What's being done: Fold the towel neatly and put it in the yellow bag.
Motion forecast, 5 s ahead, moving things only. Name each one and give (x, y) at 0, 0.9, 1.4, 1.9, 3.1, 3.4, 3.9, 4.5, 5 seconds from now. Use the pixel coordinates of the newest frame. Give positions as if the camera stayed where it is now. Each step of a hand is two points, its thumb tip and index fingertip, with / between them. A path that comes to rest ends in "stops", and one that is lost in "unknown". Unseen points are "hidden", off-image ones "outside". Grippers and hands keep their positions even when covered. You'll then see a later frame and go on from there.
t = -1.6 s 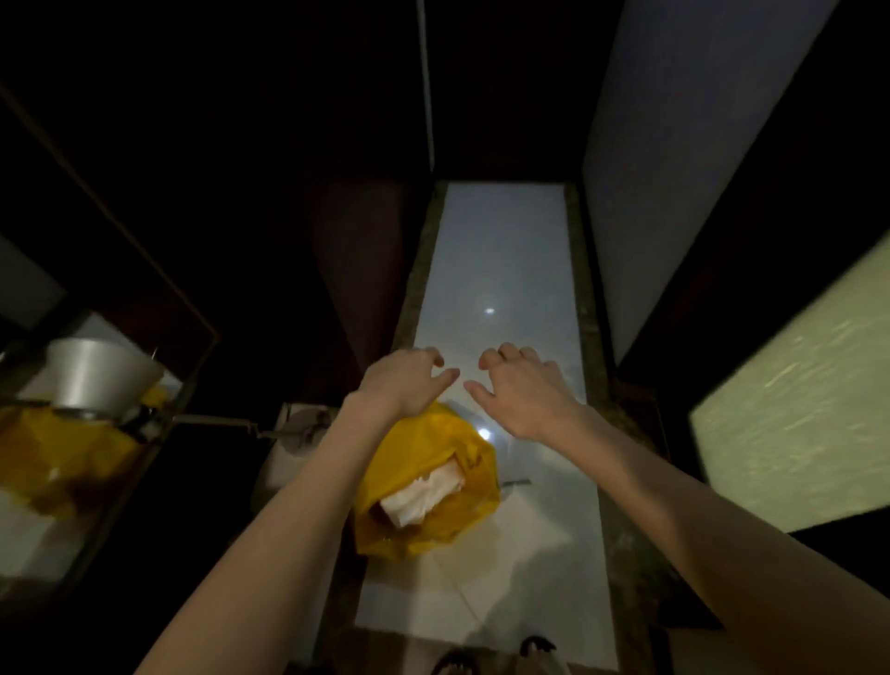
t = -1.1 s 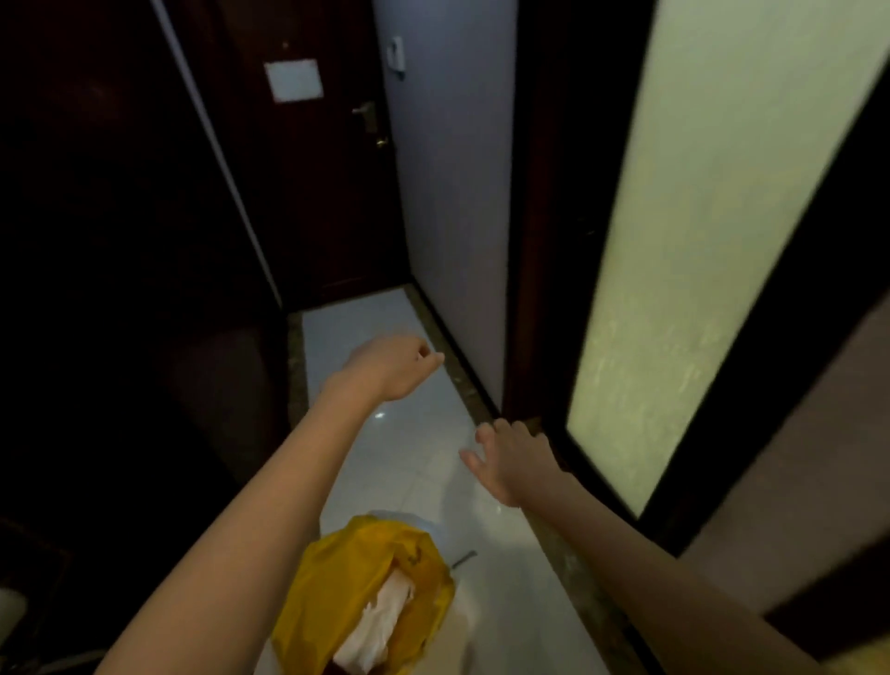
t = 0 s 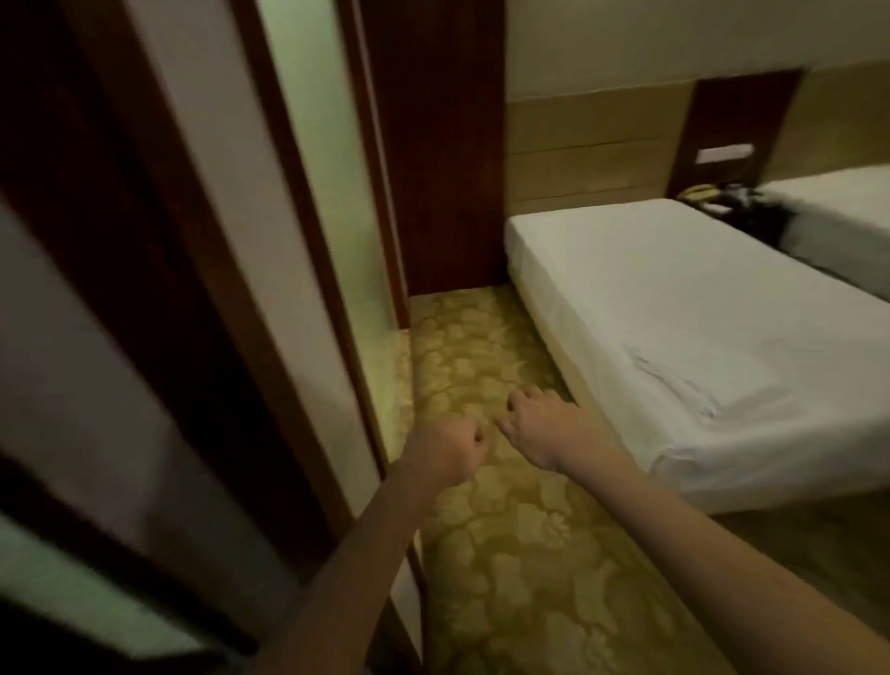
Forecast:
folded white towel: (712, 376) (712, 376) (712, 376) (712, 376) (712, 376) (703, 371) (705, 366) (741, 337) (760, 363)
left hand: (491, 432)/(480, 441) (684, 358)/(666, 377) (731, 272)/(709, 286) (781, 297)/(758, 311) (691, 362)/(666, 375) (677, 364)/(651, 382) (672, 362)/(660, 373) (687, 354)/(681, 365) (700, 347)/(710, 365)
right hand: (489, 407)/(511, 406) (709, 307)/(719, 312) (748, 320)/(757, 328) (797, 272)/(798, 276) (727, 353)/(734, 351) (724, 355)/(735, 355) (723, 353)/(720, 355) (755, 325)/(754, 322) (788, 355)/(788, 354)

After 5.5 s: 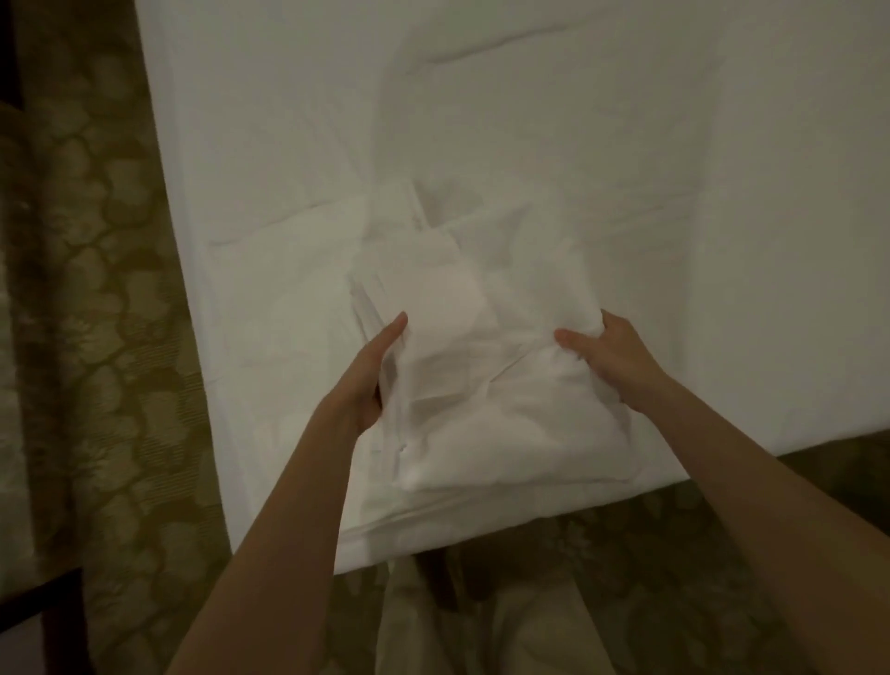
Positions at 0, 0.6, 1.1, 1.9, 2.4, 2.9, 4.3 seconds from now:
folded white towel: (494, 355) (80, 360) hidden hidden hidden hidden outside
left hand: (410, 317)/(428, 330) outside unknown
right hand: (555, 332)/(560, 317) (109, 216)/(180, 164) unknown

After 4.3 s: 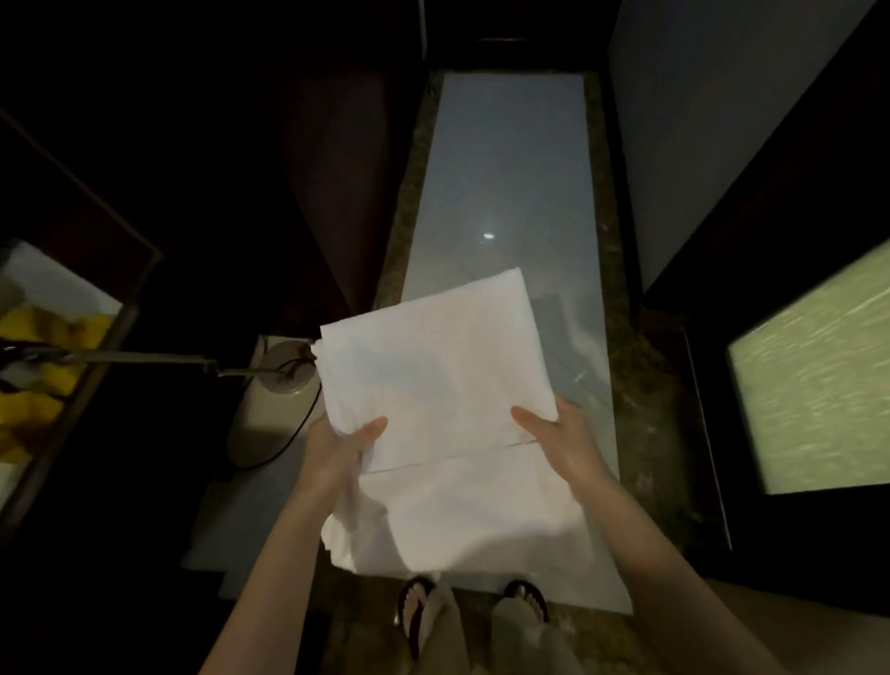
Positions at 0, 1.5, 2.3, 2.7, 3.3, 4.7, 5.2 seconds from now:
folded white towel: (448, 431) (468, 416) (492, 446) (486, 450) (502, 452) (504, 439) (491, 468)
yellow drawstring bag: (393, 418) (393, 418) (393, 418) (393, 418) (411, 421) (425, 449) (417, 450)
left hand: (387, 416)/(373, 406) (449, 398)/(449, 393) (467, 406)/(496, 422) (465, 407)/(488, 433) (431, 432)/(419, 403) (447, 425)/(426, 420) (407, 368)/(393, 387)
right hand: (518, 415)/(520, 400) (486, 389)/(487, 366) (473, 439)/(487, 414) (473, 428)/(481, 428) (499, 437)/(504, 438) (510, 421)/(511, 417) (490, 457)/(486, 452)

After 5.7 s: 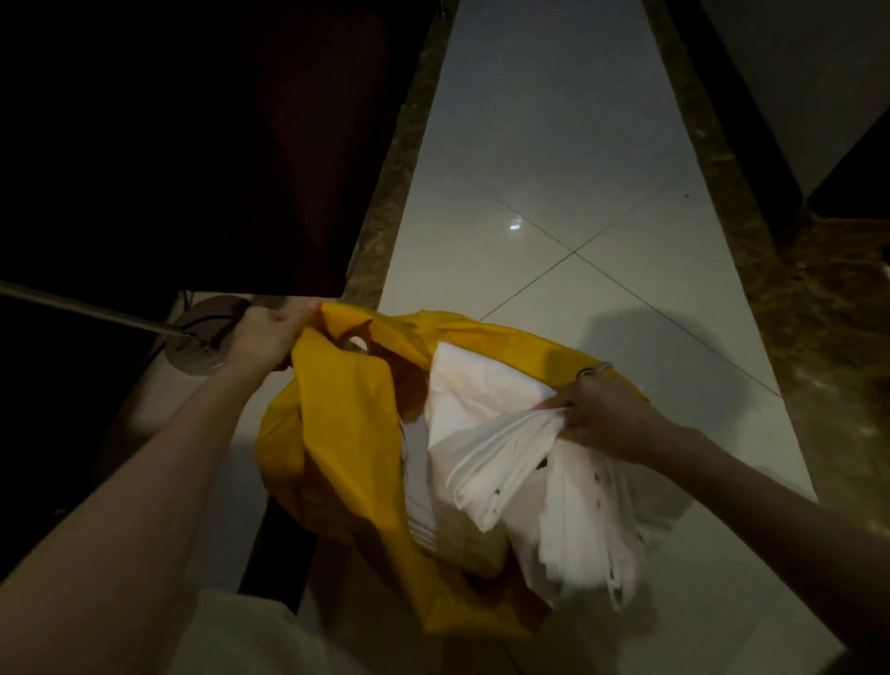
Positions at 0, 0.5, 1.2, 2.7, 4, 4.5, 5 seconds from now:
folded white towel: (542, 466) (511, 475) (480, 478) (484, 468) (475, 478) (491, 484) (499, 497)
yellow drawstring bag: (410, 466) (410, 474) (406, 477) (407, 466) (405, 456) (401, 421) (412, 418)
left hand: (317, 299)/(296, 344) (372, 367)/(372, 312) (328, 379)/(313, 302) (343, 432)/(330, 314) (377, 371)/(373, 276) (549, 390)/(550, 351) (587, 412)/(564, 387)
right hand: (552, 419)/(526, 406) (475, 443)/(476, 399) (484, 407)/(461, 385) (357, 510)/(346, 466) (402, 412)/(407, 387) (563, 421)/(579, 387) (618, 413)/(623, 415)

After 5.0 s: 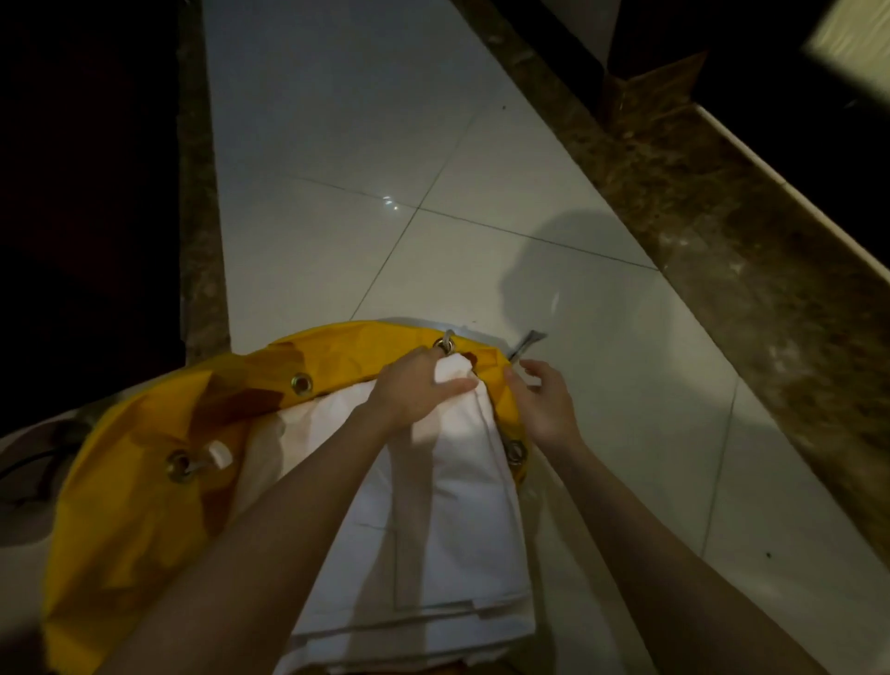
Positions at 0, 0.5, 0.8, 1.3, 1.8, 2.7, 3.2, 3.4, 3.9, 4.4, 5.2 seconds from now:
folded white towel: (424, 515) (382, 525) (378, 532) (365, 519) (372, 518) (359, 526) (315, 580) (312, 564) (304, 581) (322, 562) hidden
yellow drawstring bag: (278, 487) (260, 530) (269, 529) (276, 540) (282, 526) (295, 515) (310, 518) (318, 526) (314, 534) (311, 526) (311, 526)
left hand: (476, 379)/(448, 360) (362, 401)/(337, 394) (412, 380)/(374, 375) (437, 448)/(392, 403) (504, 540)/(459, 453) (460, 579)/(454, 494) (459, 535)/(426, 462) (466, 530)/(419, 463) (407, 446)/(357, 399) (387, 426)/(360, 406) unknown
right hand: (507, 364)/(516, 362) (485, 372)/(491, 378) (485, 369)/(493, 373) (479, 367)/(485, 377) (484, 466)/(498, 478) (526, 508)/(535, 516) (521, 541)/(537, 521) (526, 558)/(542, 534) (498, 485)/(519, 482) (472, 420)/(481, 411) unknown

